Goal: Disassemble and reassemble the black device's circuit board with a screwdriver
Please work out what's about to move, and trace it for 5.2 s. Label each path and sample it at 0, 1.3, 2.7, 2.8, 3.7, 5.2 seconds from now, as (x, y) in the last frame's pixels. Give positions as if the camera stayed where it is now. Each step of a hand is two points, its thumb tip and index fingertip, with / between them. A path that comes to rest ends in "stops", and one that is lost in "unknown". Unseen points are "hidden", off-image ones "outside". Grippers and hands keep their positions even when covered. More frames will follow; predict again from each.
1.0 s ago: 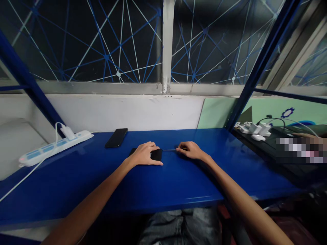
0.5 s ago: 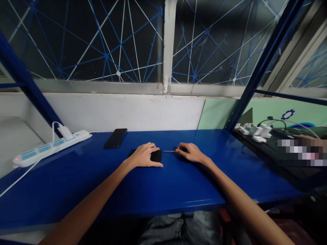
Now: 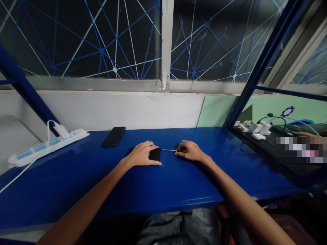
left hand: (161, 165)/(160, 149) (161, 165)/(160, 149) (166, 162)/(167, 150) (166, 163)/(167, 150) (161, 165)/(163, 149) (161, 164)/(163, 148)
right hand: (176, 154)/(180, 152) (176, 154)/(180, 151) (179, 151)/(183, 149) (180, 151)/(183, 149) (174, 156)/(183, 160) (174, 154)/(182, 162)

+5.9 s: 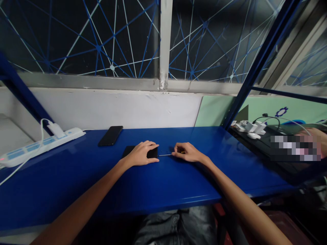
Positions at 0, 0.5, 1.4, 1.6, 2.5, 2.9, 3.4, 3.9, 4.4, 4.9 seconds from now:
left hand: (159, 161)/(160, 146) (159, 161)/(161, 146) (157, 160)/(161, 157) stops

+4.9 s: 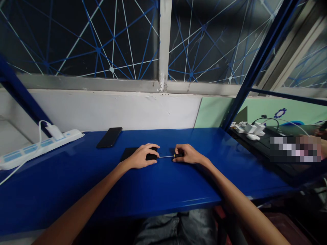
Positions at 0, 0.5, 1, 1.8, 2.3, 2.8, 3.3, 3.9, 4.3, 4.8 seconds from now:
black and yellow screwdriver: (175, 156) (175, 156) (176, 155) (179, 150) (183, 146) (182, 145) (180, 145) (183, 146) stops
black device casing shell: (139, 155) (139, 155) (139, 155) (139, 155) (141, 155) (154, 153) (154, 152) (150, 149) (150, 147) (150, 147)
black base plate with green circuit board: (139, 153) (139, 153) (139, 153) (139, 153) (142, 153) (155, 152) (154, 151) (151, 148) (151, 151) (151, 151)
left hand: (157, 161)/(160, 159) (157, 162)/(159, 159) (158, 160)/(160, 158) (162, 154)/(163, 153) (153, 162)/(158, 148) (166, 159)/(168, 147) (150, 159)/(153, 147) (146, 157)/(145, 147) (145, 157)/(145, 151) (148, 158)/(147, 147)
right hand: (174, 161)/(177, 156) (174, 160)/(177, 157) (175, 159)/(178, 154) (178, 154)/(182, 150) (184, 149)/(184, 146) (181, 148)/(181, 144) (172, 149)/(175, 140) (162, 155)/(161, 145) (160, 161)/(162, 150) (159, 164)/(161, 145)

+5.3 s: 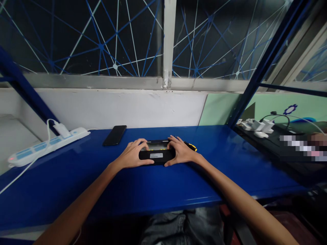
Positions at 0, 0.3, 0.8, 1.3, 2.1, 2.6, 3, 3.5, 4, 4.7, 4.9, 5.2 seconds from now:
black and yellow screwdriver: (188, 144) (188, 144) (188, 144) (188, 144) (188, 144) (186, 142) (185, 140) (175, 129) (172, 136) stops
left hand: (153, 162)/(148, 151) (150, 165)/(148, 153) (146, 150)/(145, 145) (146, 148)/(147, 146) (146, 153)/(147, 154) (144, 152)/(147, 152) (147, 152)/(151, 150) (166, 140)/(169, 137) (170, 149)/(173, 147) (170, 149)/(173, 150) stops
right hand: (166, 168)/(168, 150) (166, 162)/(169, 153) (167, 148)/(167, 145) (168, 147)/(169, 145) (166, 152)/(170, 150) (179, 141)/(184, 140) (187, 143)/(187, 142) (174, 127)/(178, 127) (169, 133)/(176, 134) (169, 135)/(174, 135) stops

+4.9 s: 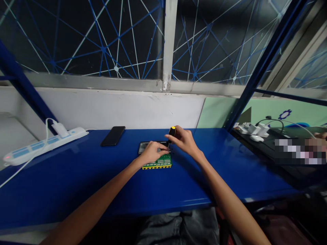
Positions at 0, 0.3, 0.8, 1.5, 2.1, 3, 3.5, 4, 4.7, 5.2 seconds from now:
right hand: (167, 137)/(173, 137) (166, 137)/(171, 137) (164, 139)/(166, 135) stops

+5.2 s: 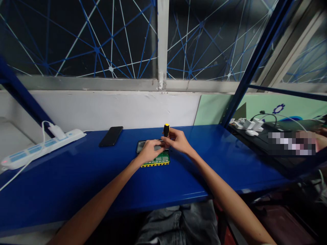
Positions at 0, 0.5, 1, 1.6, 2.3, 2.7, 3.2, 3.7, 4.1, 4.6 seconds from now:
black and yellow screwdriver: (166, 135) (166, 134) (167, 133) (183, 122) (165, 134) (158, 140) (157, 141) (157, 141) (156, 142) (152, 141)
left hand: (164, 147)/(168, 147) (165, 147)/(168, 146) (163, 150)/(168, 148) (172, 146)/(174, 145) (157, 155)/(160, 151) (156, 158)/(159, 156) (157, 159)/(159, 158) (157, 159)/(158, 159) (156, 158)/(158, 158) (156, 158)/(156, 158)
right hand: (162, 138)/(163, 136) (163, 137)/(163, 135) (164, 135)/(165, 134) (179, 122)/(180, 123) (160, 136)/(165, 138) (153, 145)/(159, 146) (152, 146)/(158, 146) (152, 146)/(158, 147) (151, 147)/(158, 148) (145, 145)/(154, 144)

